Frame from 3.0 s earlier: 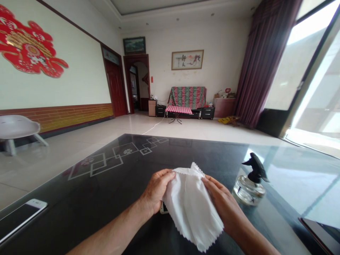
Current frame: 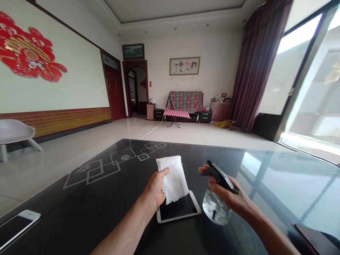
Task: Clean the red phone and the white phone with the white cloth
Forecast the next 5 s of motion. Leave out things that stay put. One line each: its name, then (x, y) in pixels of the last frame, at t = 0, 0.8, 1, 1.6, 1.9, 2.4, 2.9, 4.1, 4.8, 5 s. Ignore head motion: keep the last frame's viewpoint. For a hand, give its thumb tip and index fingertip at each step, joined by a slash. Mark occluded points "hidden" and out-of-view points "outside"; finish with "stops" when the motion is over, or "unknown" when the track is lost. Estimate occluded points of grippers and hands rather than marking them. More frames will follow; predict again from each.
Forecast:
white cloth: (173, 178) (169, 172) (167, 171) (169, 170) (171, 171) (176, 175) (179, 180) (175, 177) (182, 191) (182, 193)
clear spray bottle with black trigger: (218, 197) (204, 221) (204, 220) (206, 221) (211, 217) (204, 224) (209, 218) (233, 193) (233, 190) (233, 190)
left hand: (170, 169)/(173, 169) (165, 164)/(168, 163) (162, 162)/(165, 162) (163, 161)/(166, 160) (165, 163)/(168, 163) (170, 166)/(178, 167) (173, 167)/(182, 169) (166, 163)/(174, 164) (171, 173)/(182, 177) (173, 175)/(185, 179)
right hand: (212, 183)/(204, 170) (189, 194)/(183, 193) (189, 196)/(183, 194) (191, 194)/(188, 196) (195, 188)/(192, 191) (188, 198)/(187, 205) (195, 187)/(193, 189) (225, 173)/(226, 172) (211, 188)/(204, 186) (197, 181)/(191, 188)

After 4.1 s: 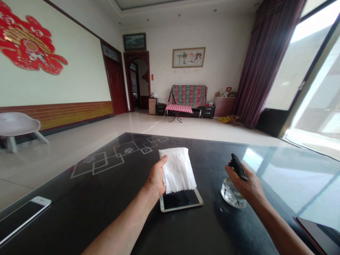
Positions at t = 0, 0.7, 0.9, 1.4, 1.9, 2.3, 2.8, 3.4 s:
white cloth: (178, 170) (185, 183) (185, 185) (184, 186) (187, 190) (185, 193) (184, 193) (179, 189)
left hand: (169, 156)/(177, 158) (174, 166)/(185, 170) (176, 168)/(187, 172) (173, 170)/(176, 169) (176, 173)/(180, 172) (180, 173)/(182, 174) (183, 177)/(183, 168) (182, 177)/(182, 164)
right hand: (228, 167)/(229, 166) (214, 181)/(206, 179) (200, 174)/(193, 180) (199, 178)/(193, 172) (189, 182)/(184, 178) (189, 183)/(182, 179) (185, 187)/(180, 178) (193, 186)/(189, 188)

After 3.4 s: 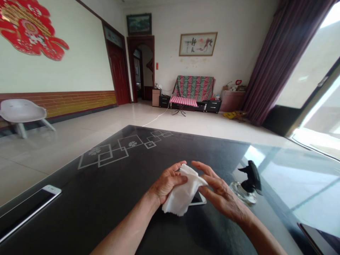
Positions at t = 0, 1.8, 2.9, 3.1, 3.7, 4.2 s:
white cloth: (184, 190) (202, 180) (189, 200) (189, 200) (191, 202) (191, 205)
left hand: (189, 178)/(187, 163) (190, 186)/(185, 169) (175, 213)/(174, 174) stops
right hand: (200, 188)/(195, 190) (209, 176)/(204, 170) (194, 188)/(196, 173) (195, 188)/(196, 173) (199, 194)/(198, 179) (199, 195)/(195, 182)

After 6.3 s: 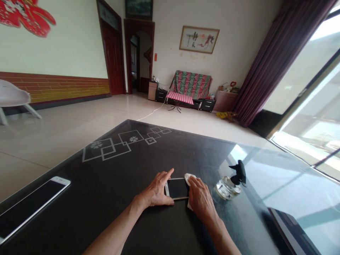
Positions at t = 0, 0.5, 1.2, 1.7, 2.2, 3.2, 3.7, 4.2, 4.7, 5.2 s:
white cloth: (190, 190) (174, 196) (189, 205) (186, 202) (182, 201) (174, 207) (173, 207) (173, 206) (173, 206) (176, 220)
left hand: (172, 204)/(174, 169) (171, 203)/(172, 167) (170, 206)/(172, 167) (172, 207)/(171, 165) (170, 206)/(168, 182) stops
right hand: (193, 188)/(187, 178) (177, 193)/(169, 186) (188, 190)/(184, 182) (185, 184)/(179, 180) (179, 183)/(173, 180) (172, 184)/(167, 182) (172, 183)/(166, 181) (173, 182)/(169, 182) (172, 183)/(166, 180) (173, 195)/(167, 194)

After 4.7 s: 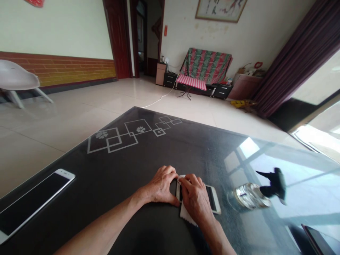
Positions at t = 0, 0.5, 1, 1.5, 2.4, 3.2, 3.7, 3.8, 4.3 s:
white cloth: (185, 212) (189, 230) (185, 212) (205, 215) (188, 216) (187, 224) (211, 229) (212, 230) (194, 235)
right hand: (184, 185)/(177, 180) (186, 200)/(178, 197) (184, 185)/(177, 181) (205, 190)/(198, 186) (190, 191)/(183, 187) (186, 199)/(181, 199) (209, 202)/(201, 194) (212, 203)/(205, 195) (193, 209)/(183, 202)

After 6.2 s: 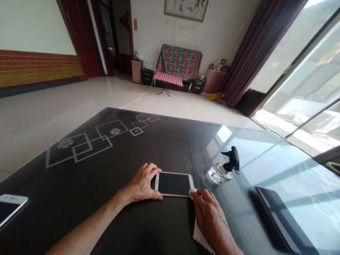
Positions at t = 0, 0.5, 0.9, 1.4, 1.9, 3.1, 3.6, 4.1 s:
white cloth: (198, 227) (193, 199) (196, 223) (193, 207) (189, 199) (184, 201) (163, 202) (190, 201)
right hand: (197, 198)/(188, 192) (192, 176)/(187, 176) (195, 196)/(187, 190) (193, 182)/(187, 181) (189, 177)/(184, 176) (186, 178)/(181, 176) (164, 178)/(161, 179) (192, 178)/(186, 176)

